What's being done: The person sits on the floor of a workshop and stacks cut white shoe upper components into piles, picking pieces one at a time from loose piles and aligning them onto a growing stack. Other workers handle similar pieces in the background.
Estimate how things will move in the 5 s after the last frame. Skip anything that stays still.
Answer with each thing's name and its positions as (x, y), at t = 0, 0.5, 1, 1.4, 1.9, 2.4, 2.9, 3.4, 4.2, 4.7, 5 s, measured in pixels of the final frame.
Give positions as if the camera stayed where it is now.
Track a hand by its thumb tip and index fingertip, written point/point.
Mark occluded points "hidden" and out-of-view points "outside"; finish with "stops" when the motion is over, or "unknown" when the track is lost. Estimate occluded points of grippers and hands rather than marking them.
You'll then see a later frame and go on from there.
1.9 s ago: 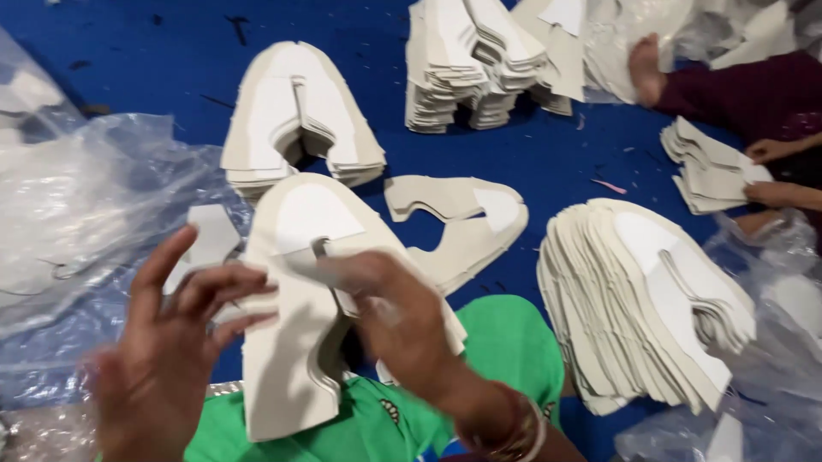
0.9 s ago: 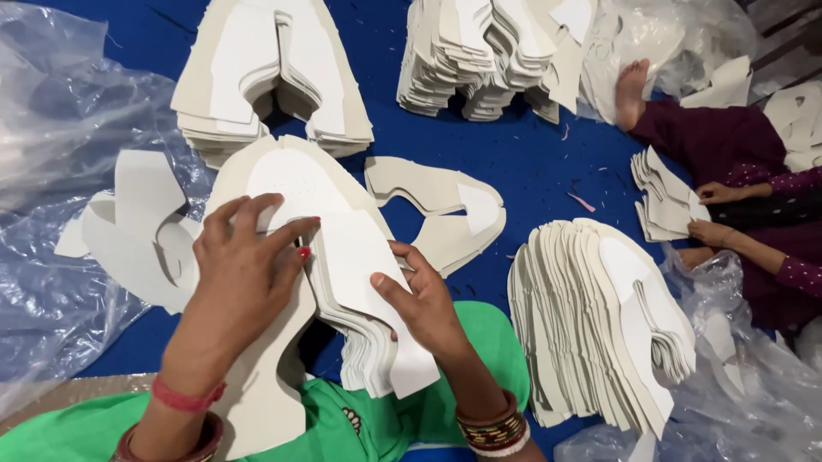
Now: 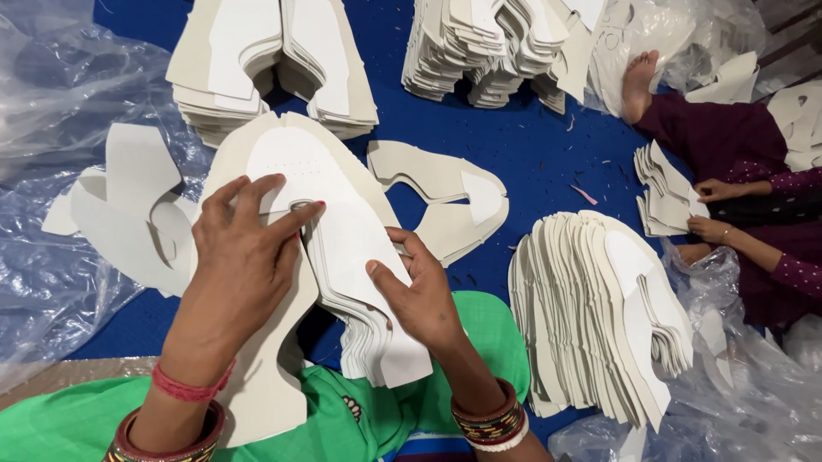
white shoe side panel: (367, 287) (369, 285) (367, 283) (366, 275) (372, 270) (366, 271) (364, 270) (359, 286) (372, 295) stops
left hand: (291, 241)/(318, 210) (315, 255)/(322, 209) (312, 256)/(321, 205) (331, 264)/(334, 213) (346, 269)/(335, 205) (356, 287)/(333, 206) (355, 288)/(332, 208) (354, 291)/(334, 214) outside outside outside
right hand: (369, 262)/(379, 234) (371, 261)/(380, 231) (369, 264)/(381, 234) (370, 258)/(383, 229) (403, 320)/(408, 251) (415, 351)/(402, 326) (408, 344)/(422, 319) (372, 341)/(390, 265) (354, 305)/(355, 243) (355, 305)/(360, 244) (350, 300)/(356, 240)

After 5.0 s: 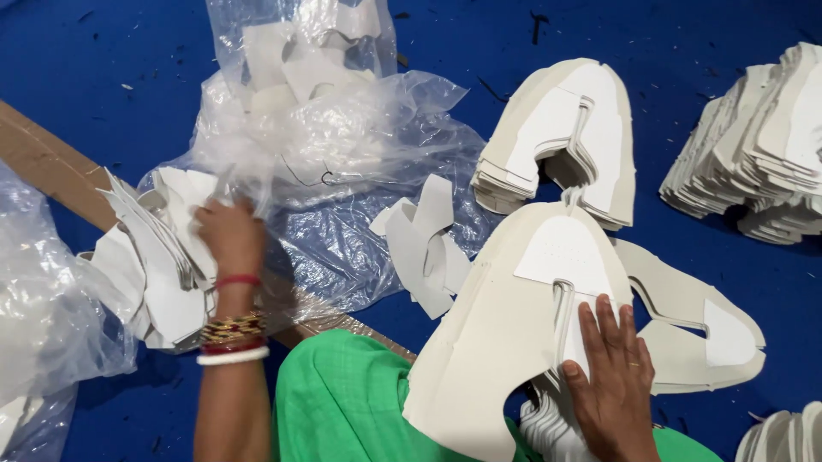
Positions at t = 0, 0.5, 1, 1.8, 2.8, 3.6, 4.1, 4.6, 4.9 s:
small bunch of white side panels: (193, 216) (398, 234) (390, 247) (303, 261) (328, 253) stops
white shoe side panel: hidden (392, 239) (382, 260) (502, 326) (474, 338) (484, 339) (487, 340) stops
left hand: (255, 219)/(248, 210) (392, 250)/(395, 213) (347, 243)/(367, 244) (287, 252)/(308, 246) (410, 304)/(413, 232) (487, 323)/(487, 293) (491, 327)/(492, 293) (493, 325)/(496, 292) (498, 319)/(503, 296)
right hand: (568, 358)/(587, 307) (593, 362)/(578, 310) (380, 318)/(360, 269) (541, 334)/(540, 323) (511, 350)/(507, 323) (567, 301)/(588, 259) (567, 296)/(591, 254) (575, 298)/(576, 255) (564, 303)/(570, 257)

